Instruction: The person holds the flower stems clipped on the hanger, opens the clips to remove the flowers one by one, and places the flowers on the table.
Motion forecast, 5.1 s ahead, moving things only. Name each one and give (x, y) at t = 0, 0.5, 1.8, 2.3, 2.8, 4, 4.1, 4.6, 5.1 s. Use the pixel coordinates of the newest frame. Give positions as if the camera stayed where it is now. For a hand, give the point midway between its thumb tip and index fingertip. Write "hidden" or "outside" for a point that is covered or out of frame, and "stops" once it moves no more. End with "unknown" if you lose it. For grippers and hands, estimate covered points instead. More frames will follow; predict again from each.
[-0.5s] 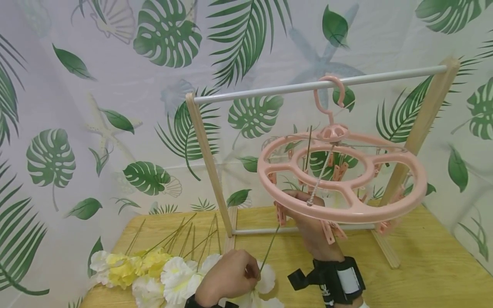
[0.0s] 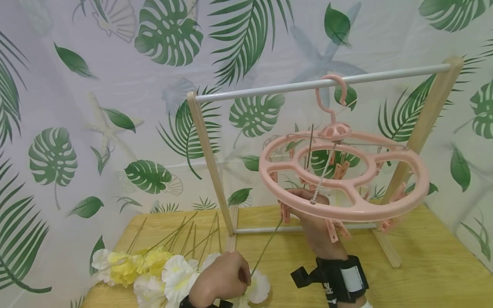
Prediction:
pink round clip hanger: hidden (342, 172) hidden hidden hidden (327, 171) stops
white artificial flower: (257, 288) (247, 293) (224, 260) (188, 249) (174, 261) (176, 272) (177, 272) (159, 270) (159, 270)
left hand: (254, 275) (245, 279) (227, 243) (193, 218) (178, 226) (184, 246) (186, 244) (215, 225) (253, 217)

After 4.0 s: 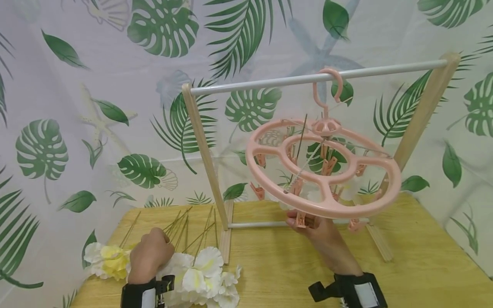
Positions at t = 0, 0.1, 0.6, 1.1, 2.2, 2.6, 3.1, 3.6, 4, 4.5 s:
white artificial flower: (171, 267) (171, 267) (154, 266) stops
left hand: (179, 241) (181, 239) (210, 220) (248, 212) (282, 211) (286, 213) (289, 214) (291, 216) (292, 217) (296, 216)
right hand: (291, 210) (293, 209) (302, 209) (308, 213) (332, 210) (348, 211) (390, 199) (395, 190) (380, 201) (354, 212)

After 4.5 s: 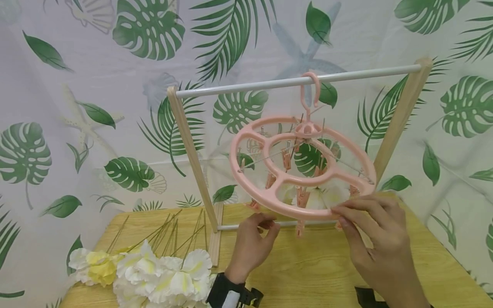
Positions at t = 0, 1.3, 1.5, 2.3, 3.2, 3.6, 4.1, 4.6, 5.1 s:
white artificial flower: (314, 198) (314, 198) (295, 229) (302, 227) (298, 227) (296, 227) (290, 227) (298, 228) (302, 229)
left hand: (284, 216) (291, 207) (294, 205) (308, 201) unknown
right hand: (336, 210) (332, 209) (332, 208) (316, 209) (322, 218) (307, 222) (306, 207) (299, 202) (298, 200)

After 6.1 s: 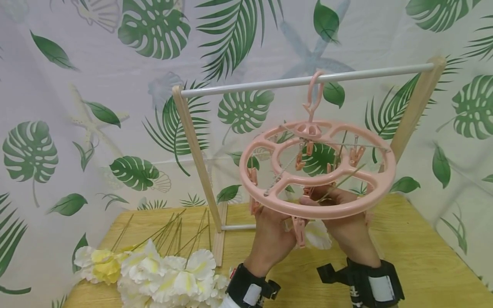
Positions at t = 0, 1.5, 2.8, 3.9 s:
white artificial flower: (314, 234) (296, 246) (266, 249) (238, 250)
left hand: (310, 210) (297, 223) (277, 231) (249, 235)
right hand: (306, 193) (311, 190) (313, 191) (317, 191)

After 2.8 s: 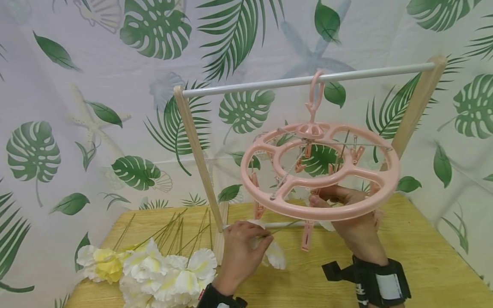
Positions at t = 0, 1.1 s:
white artificial flower: (267, 248) (239, 249)
left hand: (278, 230) (250, 234)

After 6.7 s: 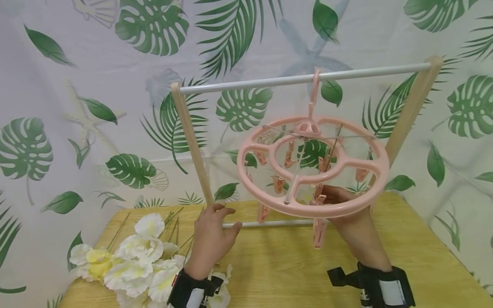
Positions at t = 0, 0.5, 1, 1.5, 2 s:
left hand: (247, 212) (278, 206) (300, 197) (304, 200) (307, 197)

